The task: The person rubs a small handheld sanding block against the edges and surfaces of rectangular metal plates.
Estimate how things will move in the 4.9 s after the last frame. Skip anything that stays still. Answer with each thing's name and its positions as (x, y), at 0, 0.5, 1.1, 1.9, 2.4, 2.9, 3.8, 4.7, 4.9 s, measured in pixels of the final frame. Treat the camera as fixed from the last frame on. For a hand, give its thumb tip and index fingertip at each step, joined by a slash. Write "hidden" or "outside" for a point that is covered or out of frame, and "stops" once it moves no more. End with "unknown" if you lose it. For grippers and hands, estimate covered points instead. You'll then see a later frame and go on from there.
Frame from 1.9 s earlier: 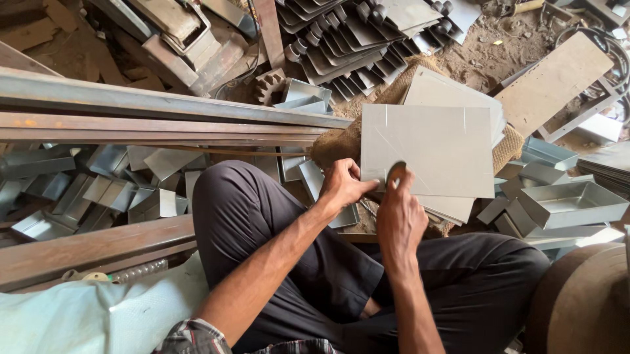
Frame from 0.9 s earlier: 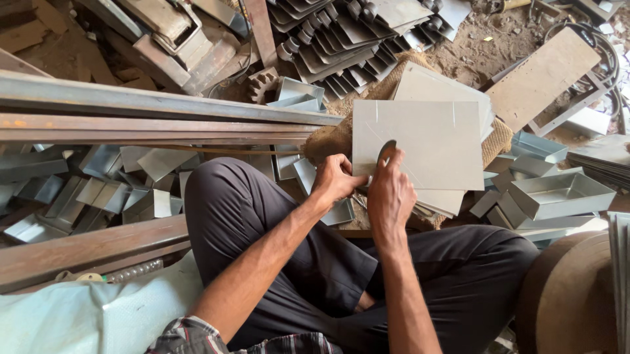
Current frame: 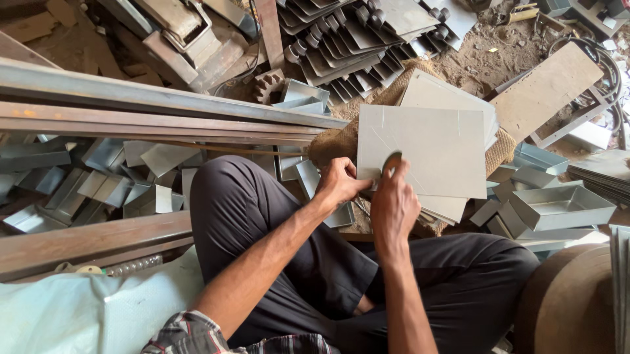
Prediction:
green and orange abrasive disc piece: (392, 164) (393, 167) (393, 158) (395, 180) (389, 173) (389, 174) (393, 183) (390, 181) (389, 161)
right hand: (388, 172)/(400, 167) (388, 176)/(402, 171) (388, 166)/(407, 158) (390, 188)/(404, 185) (385, 181)/(399, 174) (380, 188)/(397, 176) (387, 184)/(401, 185) (383, 183)/(400, 180) (383, 163)/(399, 158)

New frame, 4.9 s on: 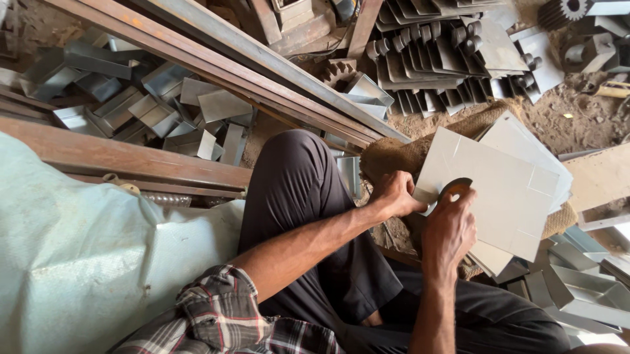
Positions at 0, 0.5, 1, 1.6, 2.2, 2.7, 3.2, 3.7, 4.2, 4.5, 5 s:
green and orange abrasive disc piece: (454, 194) (453, 198) (450, 198) (448, 185) (510, 256) (513, 257) (518, 257) (521, 259) (459, 228) (440, 241) (433, 236)
small square metal piece: (424, 198) (423, 198) (422, 198) (409, 193) (414, 180) (414, 182) (413, 181) (416, 184) (417, 190) stops
left hand: (426, 206)/(406, 193) (426, 205)/(405, 194) (424, 205)/(405, 194) (411, 200)/(396, 192) (406, 175)/(399, 164) (395, 168)/(405, 166) (396, 171)/(403, 164) (399, 168)/(409, 170) (419, 181)/(405, 173) (412, 168)/(414, 158) (419, 170)/(425, 174)
right hand: (447, 194)/(465, 195) (446, 195)/(463, 195) (445, 195)/(461, 198) (444, 189)/(454, 182) (506, 256)/(517, 255) (512, 254)/(517, 257) (516, 256)/(523, 256) (519, 255)/(527, 256) (465, 237)/(471, 245) (436, 240)/(442, 251) (428, 231)/(436, 244)

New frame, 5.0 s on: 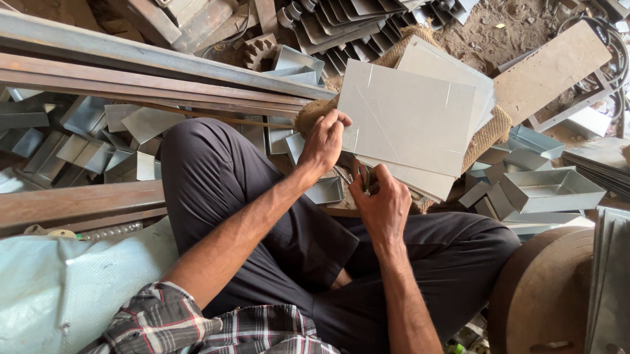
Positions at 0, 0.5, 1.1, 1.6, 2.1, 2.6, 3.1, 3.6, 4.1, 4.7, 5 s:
green and orange abrasive disc piece: (364, 178) (365, 177) (379, 160) (362, 121) (331, 121) (324, 121) (329, 120) (323, 122) (335, 125) (327, 122) (335, 126)
small square metal piece: (348, 139) (348, 138) (346, 140) (346, 140) (347, 139) (344, 139) (344, 138) (341, 140) (342, 143) (335, 138) (343, 143)
left hand: (336, 120)/(347, 123) (338, 122)/(348, 126) (343, 135)/(335, 143) (347, 138)/(338, 141) (349, 142)/(342, 143) (347, 146)/(340, 141) (349, 145)/(341, 142) (348, 145)/(340, 145) (345, 146)/(339, 146) (339, 145)/(335, 135) (348, 147)/(341, 145)
right hand: (358, 175)/(369, 185) (359, 174)/(371, 184) (382, 168)/(387, 174) (372, 125)/(374, 120) (347, 125)/(346, 117) (333, 126)/(332, 119) (335, 127)/(334, 119) (338, 129)/(334, 121) (341, 130)/(339, 124) (338, 130)/(336, 123) (344, 133)/(339, 126)

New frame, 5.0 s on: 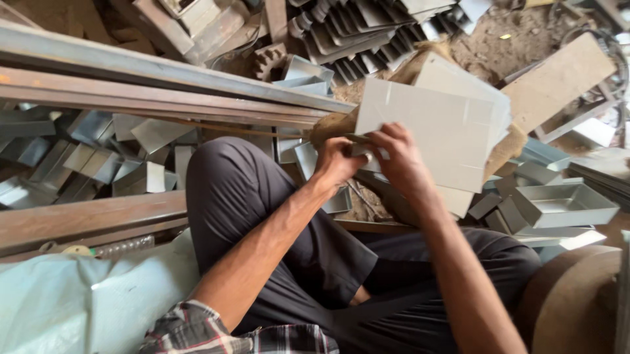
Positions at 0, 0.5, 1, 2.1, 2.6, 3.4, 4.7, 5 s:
green and orange abrasive disc piece: (359, 140) (353, 136) (348, 137) (361, 144) (444, 152) (366, 112) (354, 117) (346, 112)
rectangular metal plate with scored corners: (424, 134) (424, 134) (424, 134) (424, 134) (424, 134) (424, 127) (457, 151) (377, 183)
small square metal piece: (363, 154) (359, 151) (357, 152) (361, 158) (344, 132) hidden hidden hidden
left hand: (368, 159)/(361, 157) (366, 159)/(362, 158) (364, 160)/(361, 151) (365, 160)/(359, 160) (347, 132)/(344, 132) (355, 106)/(356, 107) (337, 108)/(347, 111) (325, 125)/(346, 125)
right hand: (369, 147)/(364, 140) (362, 144)/(361, 139) (362, 145)/(361, 140) (370, 149)/(369, 146) (439, 161)/(454, 143) (486, 164)/(506, 157) (487, 202)/(485, 201) (405, 238)/(401, 231)

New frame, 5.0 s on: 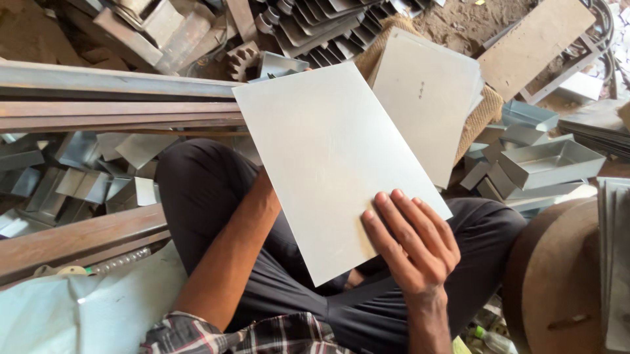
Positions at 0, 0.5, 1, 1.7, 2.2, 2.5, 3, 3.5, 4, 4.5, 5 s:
green and orange abrasive disc piece: (313, 106) (296, 100) (300, 95) (302, 96) (301, 95) (303, 100) (304, 100) (307, 101) (337, 138) stops
rectangular metal plate with scored corners: (338, 169) (379, 144) outside outside outside outside outside outside outside outside outside
rectangular metal plate with dark specks: (423, 98) (423, 98) (423, 98) (423, 98) (423, 98) (423, 98) (423, 98) (423, 98) (404, 108) (411, 106) (405, 102)
left hand: (295, 122)/(315, 118) (279, 95)/(296, 100) (283, 85)/(297, 84) (287, 88)/(299, 88) (287, 87)/(299, 88) (289, 90)/(302, 91) (290, 91)/(300, 93) (292, 92)/(302, 95) (330, 124)/(337, 125) (330, 122)/(332, 126) (328, 123)/(326, 121)
right hand: (374, 218)/(368, 212) (411, 218)/(419, 203) (549, 264)/(567, 248) outside outside (567, 250)/(548, 213) outside outside (415, 142)/(447, 111) (412, 144)/(454, 126) (404, 143)/(446, 125)

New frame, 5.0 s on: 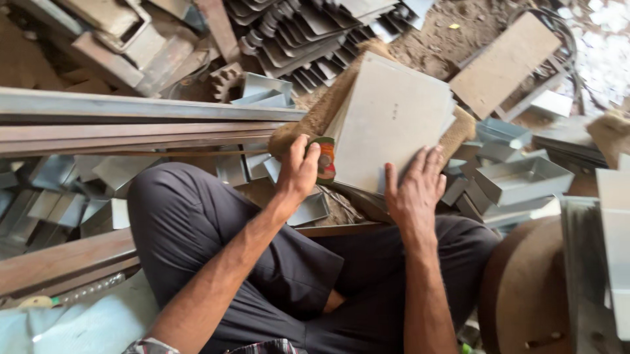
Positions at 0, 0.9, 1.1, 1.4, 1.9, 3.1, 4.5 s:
green and orange abrasive disc piece: (322, 160) (318, 157) (320, 155) (323, 160) (336, 170) (386, 158) (388, 156)
rectangular metal plate with dark specks: (391, 124) (376, 126) (375, 122) stops
left hand: (316, 143)/(315, 141) (313, 143)/(318, 150) (314, 141)/(316, 150) (317, 143)/(320, 149) (337, 156)/(333, 151) (330, 161)/(318, 146) (334, 160)/(327, 154)
right hand: (390, 164)/(431, 147) (376, 167)/(409, 142) (369, 172)/(403, 145) (370, 172)/(400, 146) (349, 177)/(356, 152) (393, 162)/(401, 146) (392, 162)/(396, 149)

